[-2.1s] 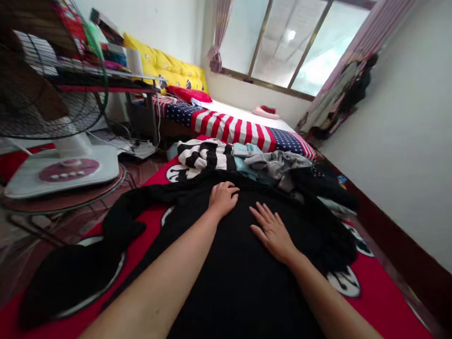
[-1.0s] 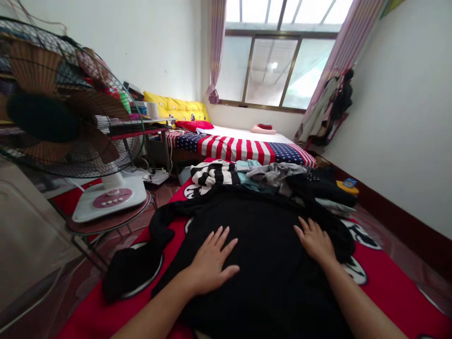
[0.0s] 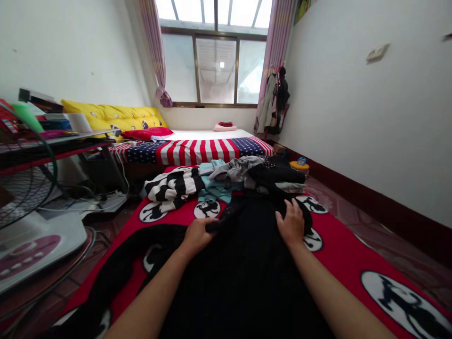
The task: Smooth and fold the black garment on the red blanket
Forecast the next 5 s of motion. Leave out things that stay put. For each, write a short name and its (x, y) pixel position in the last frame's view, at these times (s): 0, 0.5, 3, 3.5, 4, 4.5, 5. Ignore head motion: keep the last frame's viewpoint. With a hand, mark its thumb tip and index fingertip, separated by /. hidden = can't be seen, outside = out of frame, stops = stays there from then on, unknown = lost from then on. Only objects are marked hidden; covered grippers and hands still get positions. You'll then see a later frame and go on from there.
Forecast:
black long-sleeved garment: (237, 273) (236, 280) (181, 250) (173, 248) (168, 251) (154, 259) (160, 258)
left hand: (212, 229)/(217, 222) (232, 235)/(232, 235) unknown
right hand: (279, 210)/(286, 202) (281, 213)/(282, 212) (266, 225)/(265, 222) (263, 246)/(253, 223) (264, 230)/(266, 220) outside/(146, 327) (240, 211)/(249, 202)

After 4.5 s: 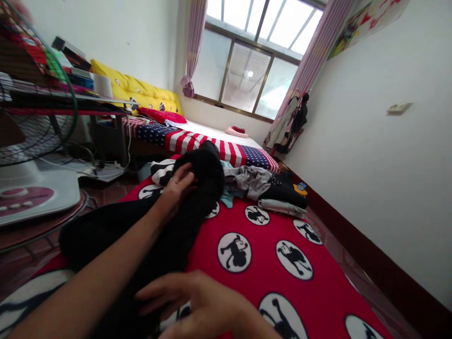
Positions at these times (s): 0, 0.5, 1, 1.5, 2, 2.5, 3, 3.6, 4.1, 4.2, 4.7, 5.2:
black long-sleeved garment: (159, 245) (158, 244) (194, 273) (202, 279) (202, 264) (201, 253) (205, 243) (205, 243) (213, 241) (218, 217) (210, 218) (209, 218)
left hand: (192, 176)/(193, 169) (223, 249)/(230, 236) (215, 231)/(211, 236) (205, 235)/(210, 220) (187, 184)/(187, 176) (212, 228)/(212, 214) (192, 260)/(201, 241) outside (169, 232)/(173, 215) (167, 166)/(170, 161) (180, 247)/(184, 230) (134, 245)/(143, 234)
right hand: outside/(133, 314) (241, 219)/(249, 212) (317, 262)/(323, 263) (243, 236)/(251, 222) (270, 213)/(277, 212) (240, 226)/(244, 216) (255, 270)/(251, 249) (261, 308)/(259, 276) (262, 309)/(259, 279) (267, 305)/(271, 271) (263, 294)/(257, 279) (271, 264)/(265, 255)

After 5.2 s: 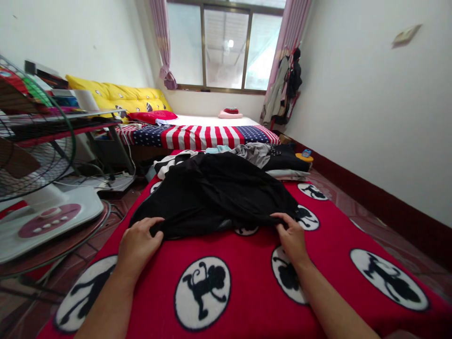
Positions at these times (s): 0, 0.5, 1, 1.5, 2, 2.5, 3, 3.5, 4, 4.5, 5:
black long-sleeved garment: (215, 196) (220, 203) (218, 225) (216, 209) (212, 218) (212, 220) (218, 215) (218, 214) (213, 212) (212, 225) (212, 225)
left hand: (158, 229)/(163, 220) (128, 251)/(143, 241) unknown
right hand: (278, 222)/(271, 216) (317, 215)/(313, 210) (319, 226)/(312, 226) (257, 235)/(249, 225) (294, 240)/(295, 245) (299, 201)/(298, 204) (301, 191)/(301, 194) (273, 187)/(276, 183) (275, 184)/(276, 180) (298, 212)/(298, 200) (282, 225)/(277, 221)

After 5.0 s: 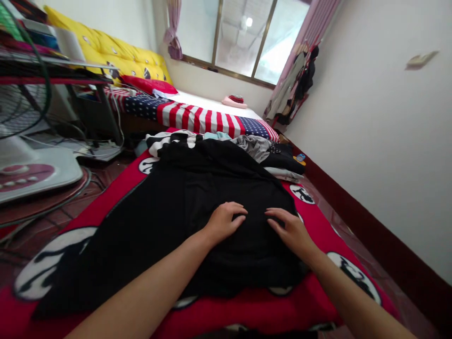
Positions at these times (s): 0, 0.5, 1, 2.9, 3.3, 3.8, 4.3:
black long-sleeved garment: (194, 215) (194, 215) (205, 216) (216, 196) (214, 191) (214, 187) (217, 185)
left hand: (245, 218)/(249, 212) (197, 194)/(201, 189) (189, 199)/(191, 192) (153, 190)/(145, 184) (198, 197)/(198, 190) (239, 204)/(236, 202) (240, 207)/(233, 202)
right hand: (271, 221)/(266, 216) (194, 262)/(198, 221) (287, 211)/(287, 205) (284, 185)/(289, 178) (285, 234)/(286, 236) (282, 209)/(282, 218) (272, 212)/(270, 205)

